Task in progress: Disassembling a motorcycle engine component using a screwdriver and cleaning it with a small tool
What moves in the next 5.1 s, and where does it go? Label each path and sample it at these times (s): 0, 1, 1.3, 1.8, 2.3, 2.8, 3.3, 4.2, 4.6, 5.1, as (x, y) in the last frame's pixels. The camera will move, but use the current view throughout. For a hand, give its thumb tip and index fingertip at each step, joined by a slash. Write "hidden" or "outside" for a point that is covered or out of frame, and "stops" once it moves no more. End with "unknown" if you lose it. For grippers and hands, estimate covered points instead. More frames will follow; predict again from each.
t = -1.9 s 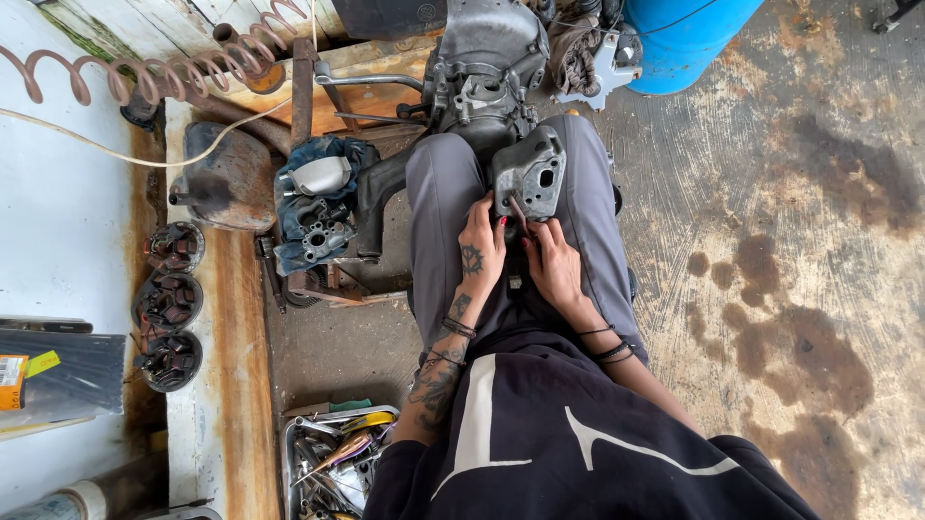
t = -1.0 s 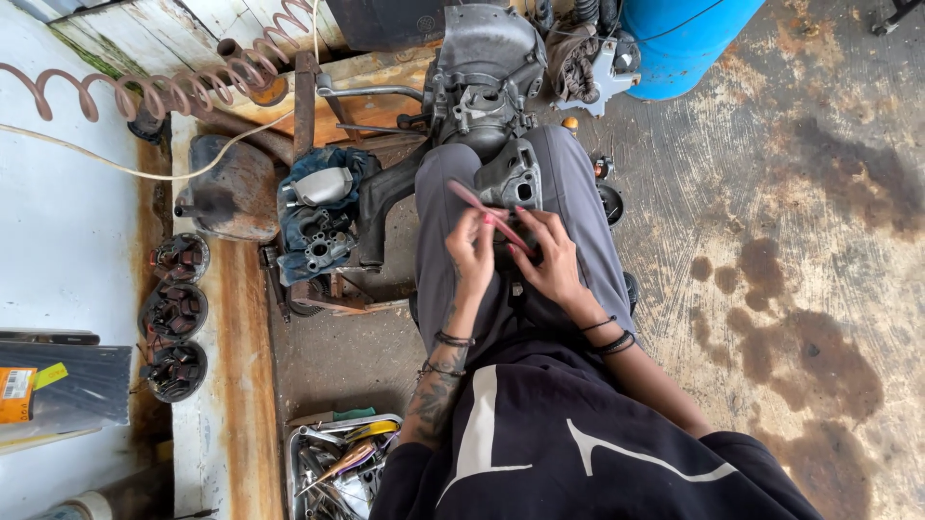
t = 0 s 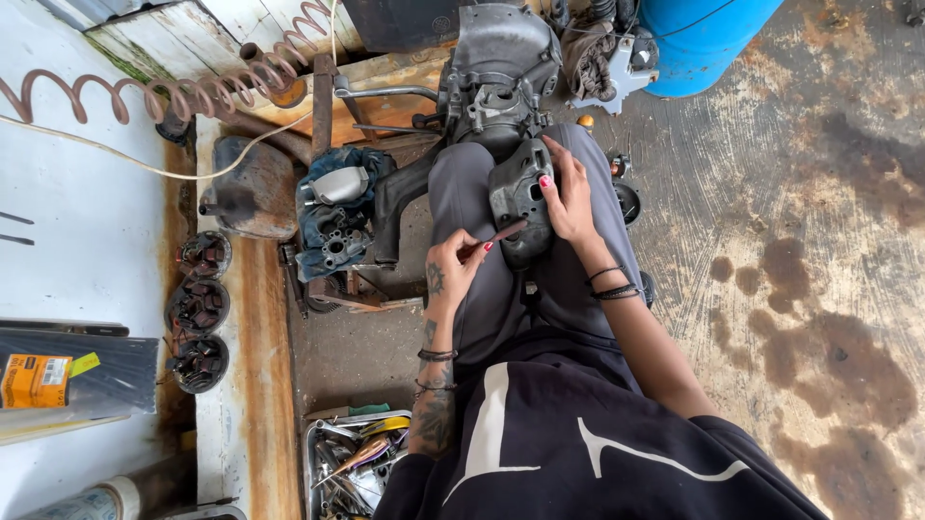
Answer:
gray metal carburetor housing: (522, 202) (521, 207) (519, 203) (520, 208) (518, 208) (526, 197) (530, 209) (525, 201) (525, 200) (544, 212)
pink toothbrush-like cleaning tool: (496, 238) (511, 195) (504, 222) (501, 197) (497, 234) (493, 163) (535, 143) (591, 161) (588, 171) (608, 189)
left hand: (492, 244)/(480, 249) (508, 201)/(499, 209) (500, 226)/(495, 237) (496, 203)/(487, 213) (491, 238)/(483, 249) (506, 179)/(466, 147) (535, 172)/(532, 153) (502, 179)/(504, 168) (533, 221)/(493, 172) (532, 221)/(506, 172)
right hand: (542, 179)/(543, 135) (548, 177)/(546, 136) (549, 179)/(543, 140) (546, 177)/(544, 140) (544, 182)/(544, 145) (511, 206)/(547, 157) (516, 196)/(548, 156) (592, 178)/(586, 157) (586, 183)/(588, 159) (607, 204)/(611, 164)

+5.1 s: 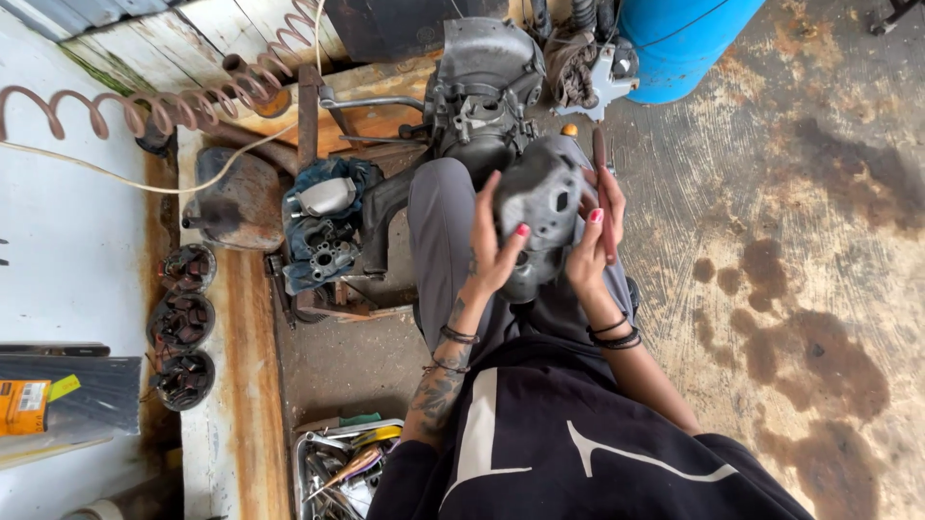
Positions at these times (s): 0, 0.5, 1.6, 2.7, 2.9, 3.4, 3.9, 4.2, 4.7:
gray metal carburetor housing: (539, 214) (530, 265) (523, 251) (526, 236) stops
pink toothbrush-like cleaning tool: (603, 191) (614, 222) (575, 238) (586, 207) (596, 206) (585, 204) (570, 215) (588, 205) (588, 199)
left hand: (527, 222)/(500, 173) (513, 248)/(503, 217) (504, 240)/(492, 199) (502, 211)/(502, 194) (505, 212)/(504, 198) (498, 208)/(504, 199) stops
right hand: (602, 206)/(606, 165) (641, 226)/(607, 203) (583, 232)/(582, 230) (603, 202)/(591, 190) (611, 199)/(599, 200) (598, 198)/(584, 197) (578, 208)/(568, 212) (603, 199)/(590, 198) (607, 192)/(597, 193)

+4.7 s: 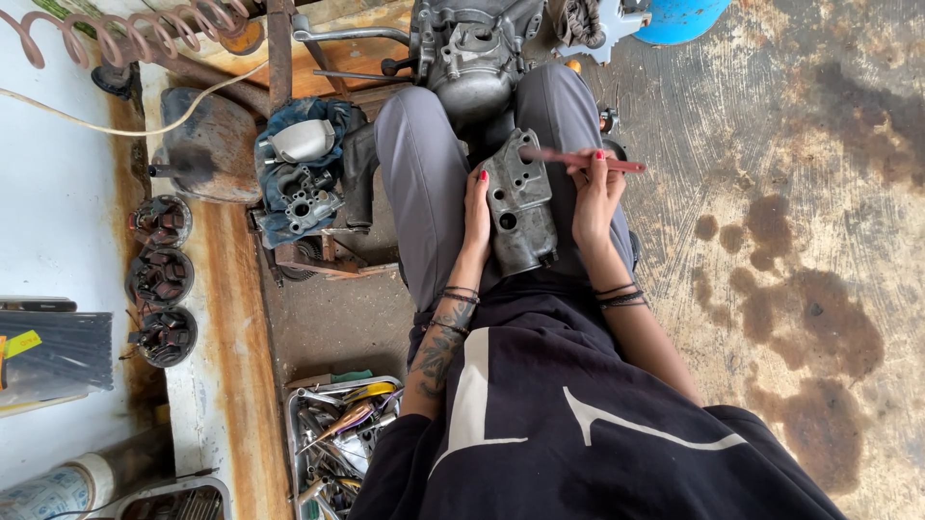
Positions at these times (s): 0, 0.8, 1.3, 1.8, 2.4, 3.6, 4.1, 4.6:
pink toothbrush-like cleaning tool: (581, 160) (579, 176) (577, 186) (563, 186) (559, 185) (572, 189) (553, 152) (539, 150)
right hand: (602, 152)/(591, 154) (602, 163)/(585, 163) (600, 165)/(583, 177) (580, 167)/(564, 178) (574, 167)/(555, 175) (597, 169)/(570, 171) (577, 130)/(558, 137) (554, 115)/(530, 130)

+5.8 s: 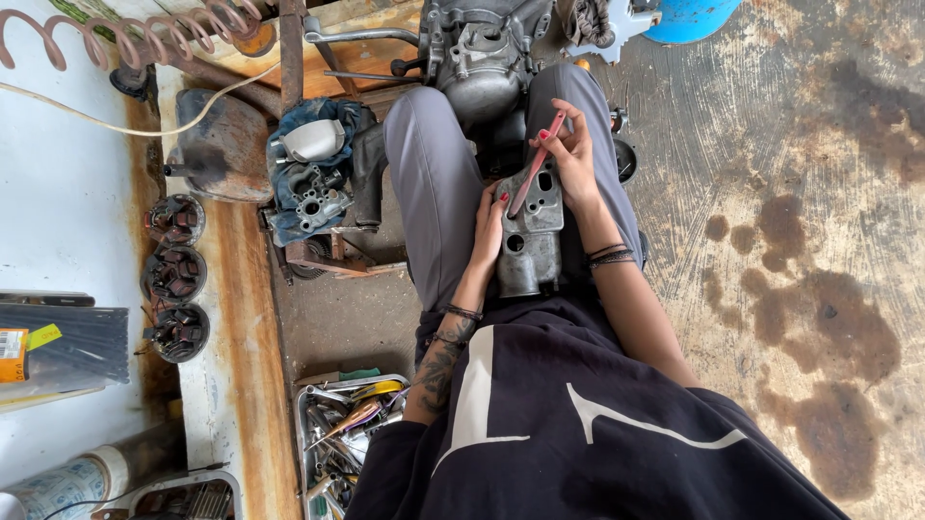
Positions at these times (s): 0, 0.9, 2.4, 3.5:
pink toothbrush-like cleaning tool: (536, 165) (539, 176) (525, 184) (534, 170)
right hand: (542, 132)/(556, 100) (536, 144)/(538, 113) (540, 136)/(530, 126) (546, 139)/(549, 114)

